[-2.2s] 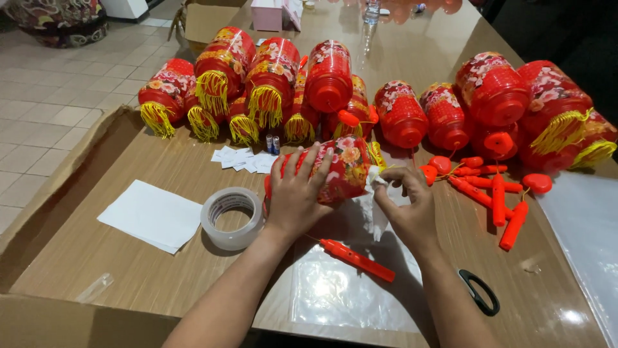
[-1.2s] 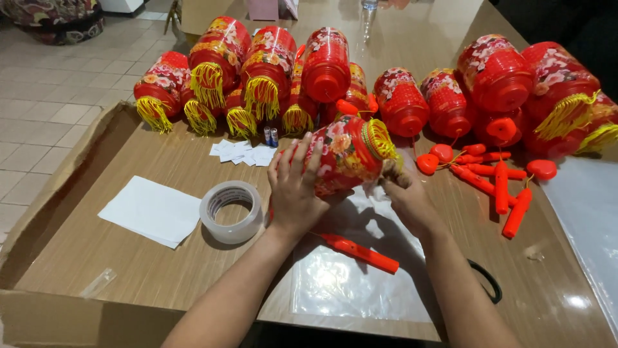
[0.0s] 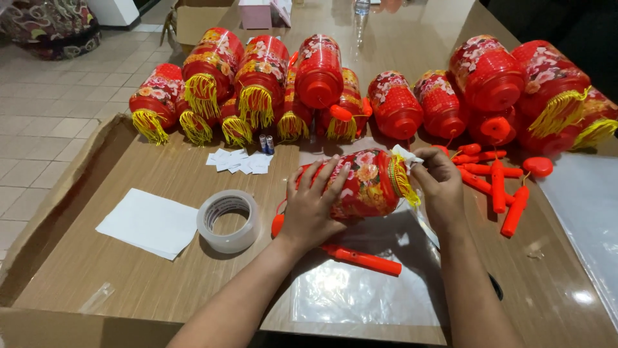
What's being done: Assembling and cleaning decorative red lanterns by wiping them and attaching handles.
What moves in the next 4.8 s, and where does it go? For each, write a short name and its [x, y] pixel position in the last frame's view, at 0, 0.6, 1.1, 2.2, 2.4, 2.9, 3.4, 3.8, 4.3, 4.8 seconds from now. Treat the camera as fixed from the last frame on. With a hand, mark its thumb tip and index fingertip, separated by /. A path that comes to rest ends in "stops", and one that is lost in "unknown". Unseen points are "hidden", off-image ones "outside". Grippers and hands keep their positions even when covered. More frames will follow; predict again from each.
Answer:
red floral lantern with yellow tassel: [354, 185] [340, 179] [348, 179] [351, 183] [348, 180] [320, 164] [320, 168] [336, 172] [327, 179] [333, 164]
crumpled white tissue: [408, 159] [396, 181] [404, 182] [404, 172] [402, 173] [391, 183] [377, 188] [400, 174] [365, 177] [376, 170]
red plastic lantern handle stick: [363, 260] [363, 260] [363, 260] [363, 260] [363, 260] [367, 277] [368, 323] [381, 319] [383, 310] [373, 253]
left hand: [347, 220]/[350, 166] [341, 212]/[338, 159] [345, 216]/[334, 158] [350, 220]/[340, 160] [348, 216]/[337, 158] [320, 172]/[287, 143] [281, 155]/[291, 160] [352, 223]/[334, 158] [340, 211]/[334, 161] [345, 199]/[303, 143]
right hand: [406, 169]/[405, 158] [395, 178]/[396, 168] [403, 176]/[402, 165] [405, 175]/[406, 166] [401, 176]/[403, 166] [394, 173]/[390, 165] [379, 182]/[374, 172] [398, 166]/[392, 156] [373, 189]/[370, 177] [379, 182]/[379, 169]

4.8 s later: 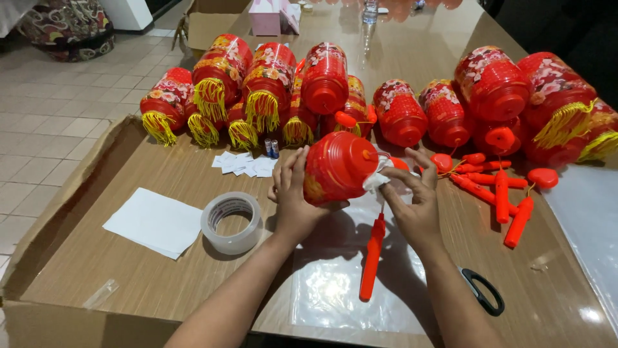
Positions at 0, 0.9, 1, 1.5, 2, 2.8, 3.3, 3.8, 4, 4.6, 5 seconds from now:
red floral lantern with yellow tassel: [336, 168] [359, 202] [357, 196] [338, 178] [348, 193] [332, 167] [340, 186] [336, 186] [334, 184] [343, 177] [339, 172]
crumpled white tissue: [379, 175] [400, 184] [401, 176] [345, 195] [396, 171] [372, 186] [388, 171] [383, 181] [388, 177] [424, 162] [383, 174]
red plastic lantern handle stick: [373, 257] [361, 167] hidden hidden hidden hidden hidden hidden hidden hidden hidden
left hand: [347, 203]/[306, 147] [352, 238]/[347, 170] [350, 231]/[341, 166] [342, 208]/[323, 159] [350, 223]/[347, 174] [338, 199]/[305, 147] [345, 217]/[332, 164] [341, 214]/[334, 165] [341, 215]/[338, 166] [342, 211]/[322, 155] [348, 206]/[312, 152]
right hand: [381, 187]/[381, 174] [399, 189]/[392, 174] [401, 189]/[397, 176] [358, 206]/[358, 195] [401, 185]/[398, 172] [377, 197]/[382, 187] [398, 185]/[396, 169] [377, 195]/[383, 181] [388, 186]/[383, 174] [428, 164]/[431, 156] [380, 185]/[380, 175]

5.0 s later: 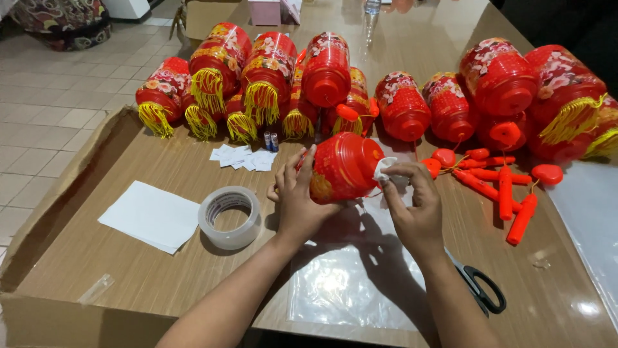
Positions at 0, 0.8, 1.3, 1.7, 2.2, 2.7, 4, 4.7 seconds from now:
red floral lantern with yellow tassel: [341, 168] [337, 185] [353, 195] [344, 170] [327, 166] [337, 164] [321, 172] [322, 168]
crumpled white tissue: [386, 171] [394, 180] [417, 198] [438, 174] [388, 196] [420, 198] [402, 213] [386, 219]
red plastic lantern handle stick: hidden hidden [347, 156] [362, 216] [363, 199] [372, 197] [390, 233] [395, 260]
left hand: [349, 203]/[314, 147] [347, 220]/[343, 165] [347, 227]/[358, 177] [351, 203]/[315, 150] [346, 199]/[318, 153] [348, 206]/[299, 143] [358, 220]/[351, 169] [359, 203]/[373, 220]
right hand: [383, 182]/[384, 171] [384, 185]/[386, 178] [411, 182]/[406, 179] [446, 165]/[446, 154] [382, 202]/[378, 190] [425, 186]/[412, 171] [372, 201]/[379, 212] [360, 219]/[366, 222]

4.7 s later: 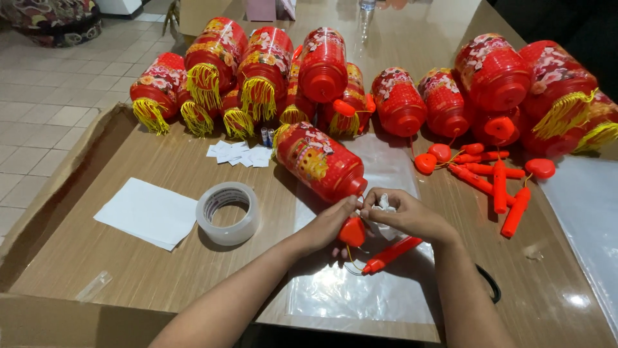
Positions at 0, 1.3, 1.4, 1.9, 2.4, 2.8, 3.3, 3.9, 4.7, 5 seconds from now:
red floral lantern with yellow tassel: [319, 162] [313, 163] [313, 163] [313, 163] [313, 163] [304, 165] [304, 164] [309, 160] stops
crumpled white tissue: [382, 213] [360, 212] [350, 215] [355, 221] [353, 222] [391, 192] [366, 217] [369, 220] [352, 237] [366, 223]
red plastic lantern handle stick: [392, 253] [393, 260] [393, 262] [395, 266] [397, 263] [401, 263] [392, 261] [389, 262] [383, 266] [389, 264]
left hand: [356, 198]/[370, 214] [335, 183]/[359, 210] [337, 184]/[364, 209] [336, 183]/[366, 215] [341, 196]/[363, 206] [356, 217]/[367, 216] [361, 210]/[372, 208] [338, 185]/[377, 207] [335, 188]/[378, 217] [338, 185]/[383, 214]
right hand: [357, 213]/[363, 216] [359, 222]/[348, 206] [349, 223]/[340, 208] [358, 228]/[352, 219] [357, 228]/[352, 218] [387, 201]/[395, 188] [366, 225]/[361, 217] [366, 231]/[360, 222] [350, 243]/[348, 237] [363, 232]/[359, 224]

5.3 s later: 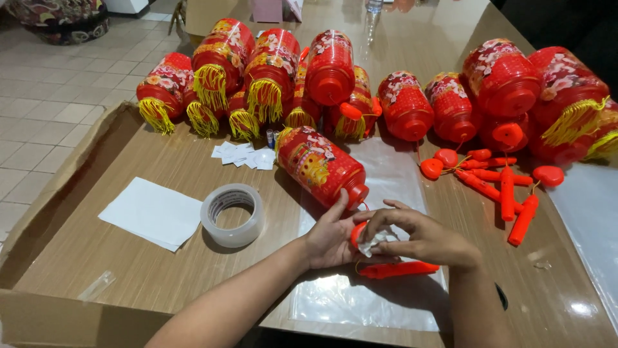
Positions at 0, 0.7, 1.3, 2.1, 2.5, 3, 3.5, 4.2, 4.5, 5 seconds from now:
red floral lantern with yellow tassel: [320, 166] [320, 164] [317, 166] [317, 174] [319, 172] [321, 172] [321, 172] [319, 173] [319, 178] [321, 182]
crumpled white tissue: [377, 241] [420, 207] [434, 208] [454, 208] [402, 225] [431, 200] [433, 198] [398, 205] [427, 188] [436, 190]
red plastic lantern handle stick: [400, 270] [391, 267] [422, 254] [397, 206] [399, 216] [398, 224] [398, 220] [403, 198] [392, 210] [391, 200]
left hand: [343, 190]/[387, 221] [340, 180]/[386, 214] [362, 208]/[364, 237] [380, 242]/[369, 219] [376, 247]/[368, 219] [384, 246]/[374, 226] [386, 240]/[378, 225] [370, 214]/[372, 233] [370, 212]/[377, 244] [359, 204]/[365, 237]
right hand: [374, 248]/[370, 240] [408, 216]/[405, 200] [442, 260]/[435, 242] [435, 217]/[454, 198] [396, 226]/[395, 218] [422, 209]/[429, 202] [421, 206]/[432, 201] [403, 218]/[412, 219] [425, 203]/[436, 202] [431, 203]/[443, 209]

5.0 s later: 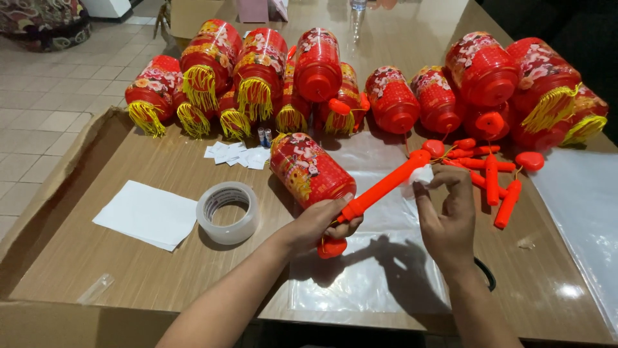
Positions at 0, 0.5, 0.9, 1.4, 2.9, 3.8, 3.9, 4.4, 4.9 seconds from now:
red floral lantern with yellow tassel: [311, 174] [312, 172] [323, 164] [329, 161] [346, 151] [334, 158] stops
crumpled white tissue: [421, 176] [418, 179] [424, 179] [410, 185] [408, 196] [401, 215] stops
red plastic lantern handle stick: [380, 189] [387, 190] [386, 208] [381, 208] [359, 203] [372, 222] [370, 217] stops
left hand: [349, 194]/[356, 225] [365, 213]/[360, 223] [375, 227]/[360, 221] [357, 214]/[364, 214] [363, 221]/[366, 201] [375, 233]/[380, 208] stops
right hand: [416, 189]/[427, 194] [409, 192]/[420, 191] [426, 195]/[423, 186] [410, 199]/[407, 193] [402, 203]/[416, 192] [401, 226]/[406, 228] stops

